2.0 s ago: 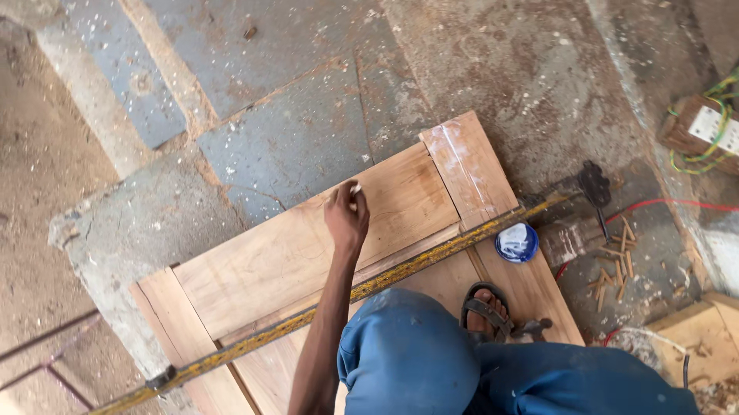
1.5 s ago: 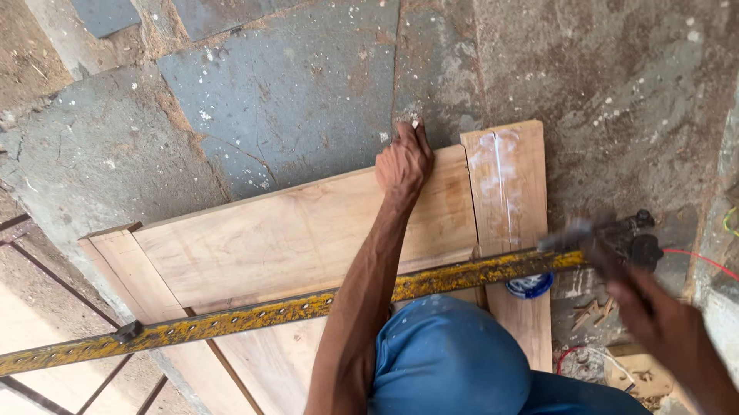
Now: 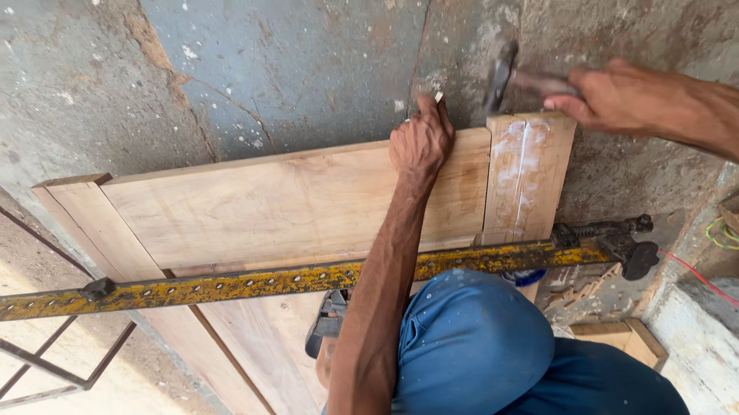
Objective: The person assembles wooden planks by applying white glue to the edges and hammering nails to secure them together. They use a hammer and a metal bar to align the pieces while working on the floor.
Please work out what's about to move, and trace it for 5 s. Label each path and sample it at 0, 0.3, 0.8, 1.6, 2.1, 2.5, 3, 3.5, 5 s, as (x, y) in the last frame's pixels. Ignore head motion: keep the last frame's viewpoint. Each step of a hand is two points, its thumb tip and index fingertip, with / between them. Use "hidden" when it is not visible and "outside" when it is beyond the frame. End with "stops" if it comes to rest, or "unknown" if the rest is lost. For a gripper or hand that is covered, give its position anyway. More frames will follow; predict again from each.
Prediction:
hammer with wooden handle: (548, 85) (554, 99) (563, 123) (468, 101) (387, 83) (189, 67) (228, 111) (254, 123) (203, 29)
thin wooden peg: (439, 98) (441, 98) (441, 87) (307, 212) (72, 155) (101, 166) stops
left hand: (439, 102)/(431, 115) (442, 102)/(430, 114) (443, 93)/(435, 109) (309, 195)/(303, 193) (54, 147)/(72, 158) (91, 160)/(105, 167) (88, 162)/(108, 169) (87, 162)/(105, 169) (86, 161)/(111, 168)
right hand: (563, 78)/(590, 70) (575, 77)/(604, 59) (571, 142)/(587, 147) (531, 242)/(537, 237) (386, 112)/(405, 116) outside/(151, 18) (180, 85)/(216, 93) (175, 14)/(213, 46) outside/(181, 21)

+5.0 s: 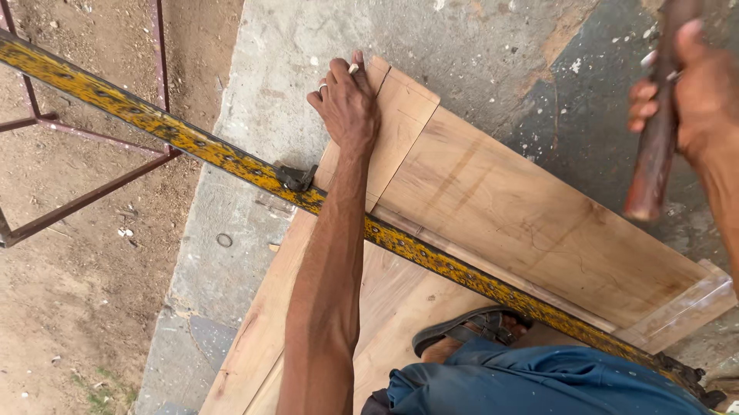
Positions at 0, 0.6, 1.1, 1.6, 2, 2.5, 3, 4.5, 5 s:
hammer with wooden handle: (666, 92) outside (505, 404) hidden hidden hidden hidden hidden hidden
long yellow bar clamp: (398, 242) (398, 242) (398, 242) (398, 242) (398, 242) (430, 216) (432, 217) (491, 284) (475, 284)
thin wooden peg: (353, 68) (324, 63) hidden hidden hidden outside (540, 339) (562, 366) (562, 366)
left hand: (359, 58)/(353, 75) (327, 35)/(313, 56) (512, 116)/(505, 97) outside outside outside/(587, 400) (504, 336)/(516, 318) (666, 375)/(648, 349) (654, 390)/(639, 360)
right hand: (685, 21)/(636, 66) outside (509, 401)/(499, 404) (599, 402)/(597, 402) (624, 342)/(641, 333) (613, 346)/(608, 348) (612, 359)/(596, 358) outside (730, 277)/(696, 293)

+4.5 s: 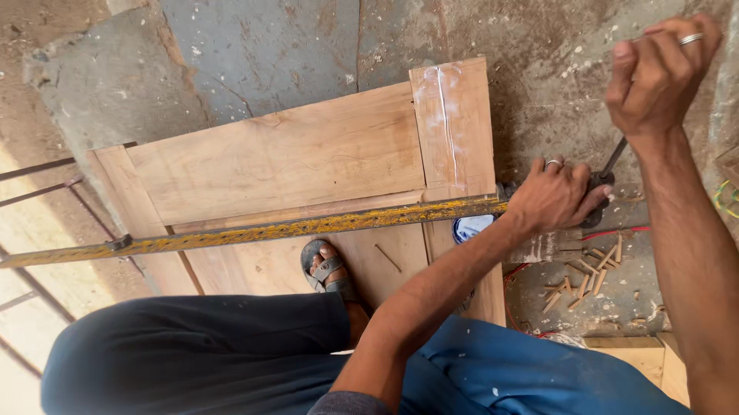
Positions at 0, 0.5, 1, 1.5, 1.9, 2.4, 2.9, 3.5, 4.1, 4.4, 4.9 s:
long yellow bar clamp: (306, 227) (299, 235) (287, 230) (300, 221) (296, 220) (293, 220) (271, 231) stops
left hand: (608, 194)/(577, 180) (612, 222)/(577, 198) (615, 188)/(597, 175) (609, 177)/(592, 166) (613, 172)/(592, 164) (611, 174)/(591, 163) (526, 182)/(526, 158) (389, 173)/(371, 154) (387, 176)/(370, 156) stops
right hand: (627, 50)/(632, 63) (602, 28)/(602, 73) (659, 95)/(644, 110) (608, 181)/(602, 184) (612, 176)/(602, 184) (600, 200)/(605, 201) (640, 211)/(645, 188) (510, 86)/(463, 88) (503, 73)/(475, 66) (505, 68)/(481, 42) (500, 80)/(467, 79)

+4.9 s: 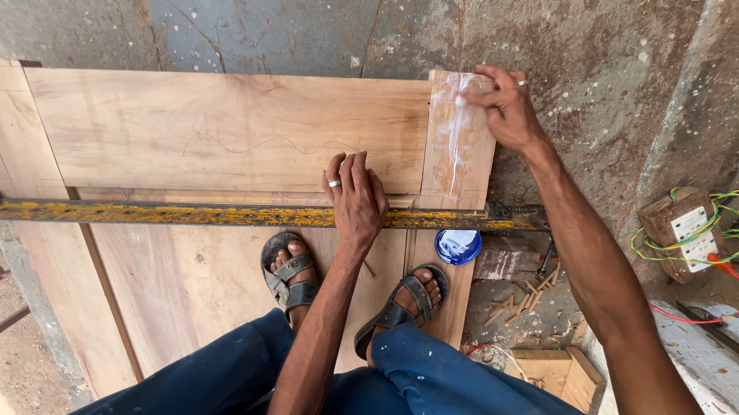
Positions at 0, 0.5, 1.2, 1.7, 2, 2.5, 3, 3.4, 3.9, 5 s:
right hand: (488, 105)/(461, 95) (475, 86)/(464, 66) (500, 129)/(463, 120) (497, 190)/(456, 190) (507, 138)/(479, 119) (492, 126)/(462, 116) (475, 107)/(473, 106) (502, 92)/(468, 76) (452, 176)/(429, 150) (468, 158)/(436, 149)

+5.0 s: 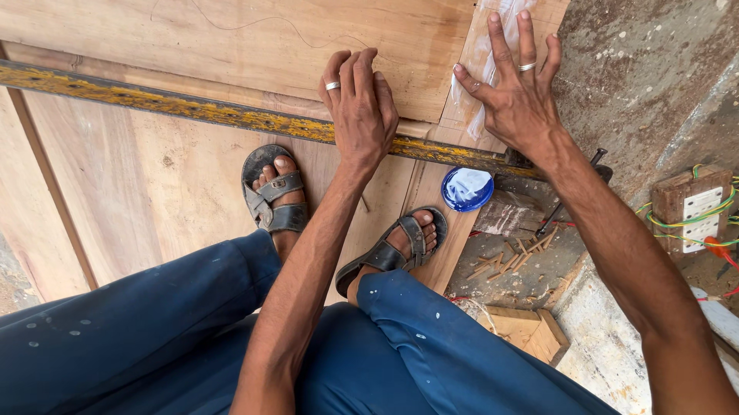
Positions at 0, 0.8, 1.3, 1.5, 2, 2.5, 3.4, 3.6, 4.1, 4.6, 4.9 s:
long yellow bar clamp: (202, 108) (202, 108) (202, 108) (202, 108) (202, 108) (202, 108) (264, 106) (260, 109) (232, 118) (257, 130) (246, 127)
left hand: (377, 79)/(371, 52) (412, 92)/(358, 35) (398, 88)/(357, 35) (391, 86)/(355, 35) (381, 81)/(352, 36) (373, 79)/(345, 35) (549, 161)/(565, 123) (575, 176)/(588, 143) (581, 177)/(567, 159) (564, 187)/(565, 164) (570, 195)/(579, 167)
right hand: (490, 98)/(458, 79) (477, 120)/(444, 114) (526, 74)/(498, 57) (519, 97)/(486, 78) (476, 118)/(442, 107) (605, 161)/(616, 143) (525, 216)/(550, 203) (523, 221)/(545, 209) (528, 230)/(533, 230) (531, 235)/(533, 234) (526, 242)/(530, 244)

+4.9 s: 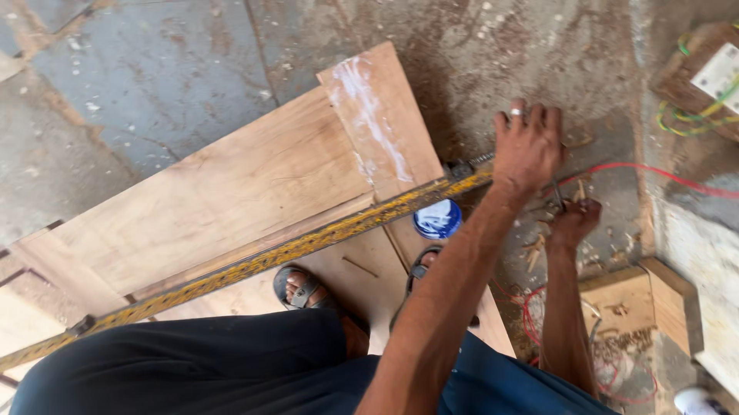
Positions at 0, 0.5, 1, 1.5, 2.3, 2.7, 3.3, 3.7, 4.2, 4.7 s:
long yellow bar clamp: (271, 256) (268, 256) (265, 264) (260, 266) (275, 257) (279, 255) (279, 254) (269, 256) (277, 257) (287, 256)
left hand: (563, 146)/(551, 118) (558, 141)/(547, 119) (586, 153)/(572, 163) (597, 151)/(584, 142) (584, 206)/(577, 204) (588, 162)/(581, 147) (541, 153)/(518, 156) (543, 161)/(519, 169) (544, 165)/(501, 172) (539, 190)/(495, 185)
right hand: (577, 197)/(582, 197) (585, 188)/(575, 189) (590, 200)/(584, 208) (618, 207)/(618, 209) (638, 222)/(623, 236) (636, 219)/(625, 233) (601, 140)/(594, 167) (584, 116)/(594, 145) (527, 46)/(537, 77) (503, 50)/(509, 73)

